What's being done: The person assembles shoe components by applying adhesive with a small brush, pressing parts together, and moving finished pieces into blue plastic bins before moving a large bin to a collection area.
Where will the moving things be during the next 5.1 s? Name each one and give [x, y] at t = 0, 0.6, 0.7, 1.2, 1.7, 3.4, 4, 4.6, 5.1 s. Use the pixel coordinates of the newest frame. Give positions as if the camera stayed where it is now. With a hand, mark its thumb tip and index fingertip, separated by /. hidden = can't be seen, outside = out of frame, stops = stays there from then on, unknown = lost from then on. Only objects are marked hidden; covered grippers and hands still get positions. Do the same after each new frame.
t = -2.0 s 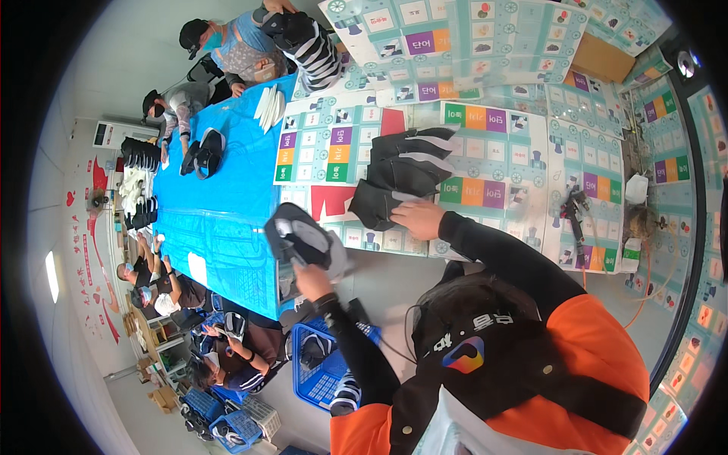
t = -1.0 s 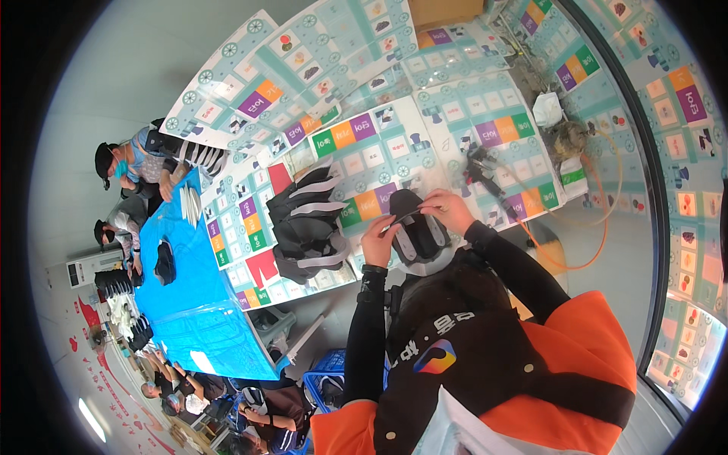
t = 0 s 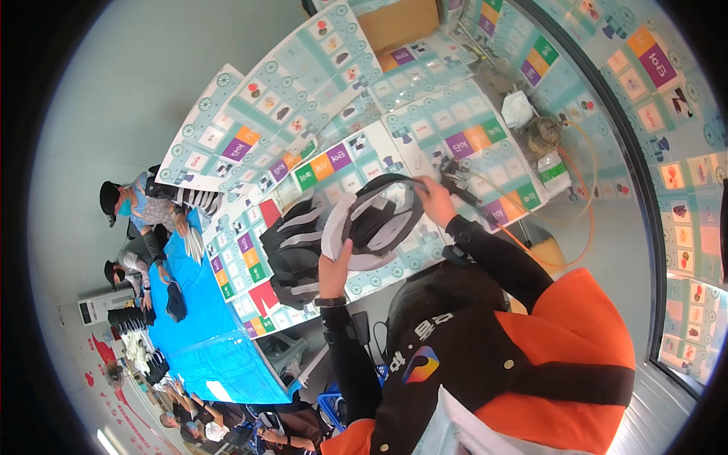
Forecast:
black and grey shoe upper: [373, 220] [404, 209] [404, 210] [409, 205] [407, 206] [412, 200] [364, 241] [316, 271] [251, 271]
stack of black and grey shoe uppers: [296, 253] [296, 253] [296, 253] [296, 253] [296, 253] [296, 253] [296, 253] [296, 253] [278, 264]
adhesive spray gun with orange hose: [454, 182] [454, 174] [453, 182] [447, 205] [441, 204] [449, 203] [472, 181] [467, 191] [467, 191]
left hand: [351, 243]/[340, 234] [392, 207]/[388, 205] [393, 210]/[388, 205] [401, 201]/[394, 196] [399, 208]/[391, 193] [409, 194]/[402, 188] [339, 265]/[339, 267] [315, 266]/[323, 285] [270, 292]/[260, 288]
right hand: [418, 190]/[415, 180] [460, 188]/[463, 178] [458, 194]/[459, 188] [455, 214]/[452, 212] [450, 209]/[445, 208] [459, 210]/[454, 206] [478, 190]/[477, 184] [356, 216]/[343, 199] [281, 262]/[286, 251]

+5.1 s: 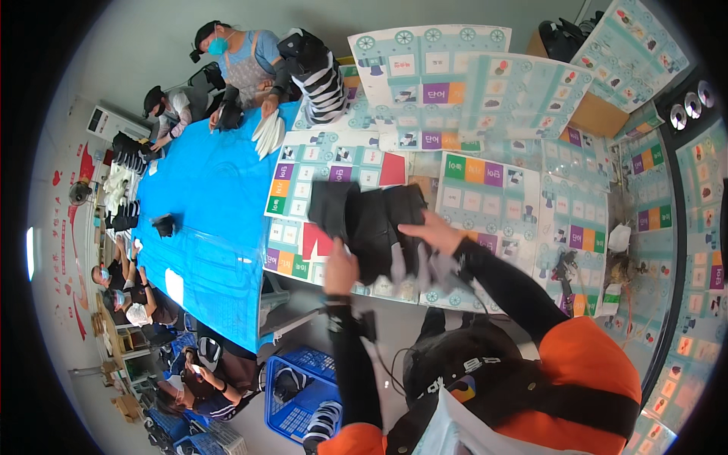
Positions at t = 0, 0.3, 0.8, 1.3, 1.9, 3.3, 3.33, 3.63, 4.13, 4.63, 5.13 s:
black and grey shoe upper: [334, 212] [396, 177] [380, 203] stops
black and grey shoe upper: hidden hidden [474, 234] [479, 287] [466, 289] [541, 253] [541, 251] [540, 255] stops
stack of black and grey shoe uppers: [381, 227] [380, 228] [361, 229] stops
adhesive spray gun with orange hose: [565, 274] [565, 274] [565, 274] [565, 274] [565, 274] [546, 272] [544, 277] [538, 278] [541, 273] [536, 273] [534, 280]
left hand: [352, 249]/[341, 237] [354, 190]/[356, 181] [436, 256]/[435, 232] [469, 279]/[467, 267] [447, 260]/[452, 262] [541, 247]/[532, 245] [541, 248]/[533, 246] [539, 247]/[532, 243] [535, 248]/[527, 245] stops
right hand: [402, 231]/[403, 221] [357, 285]/[355, 295] [500, 228]/[519, 200] [499, 281]/[502, 269] [485, 263]/[481, 264] [548, 286]/[546, 278] [543, 290]/[538, 283] [540, 286]/[535, 284] [540, 282]/[535, 280] [537, 281]/[532, 279] [534, 292]/[529, 287]

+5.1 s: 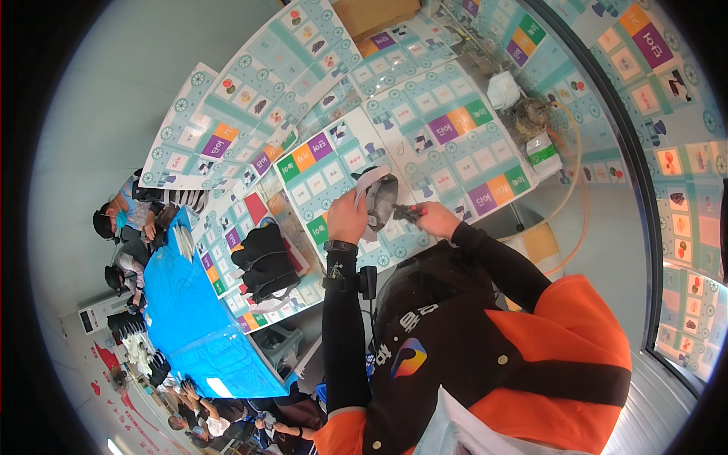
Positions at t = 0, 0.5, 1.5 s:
left hand: [363, 194]/[359, 194] [374, 177]/[366, 180] [367, 185]/[359, 188]
right hand: [418, 223]/[415, 220] [423, 206]/[420, 203] [419, 219]/[419, 218]

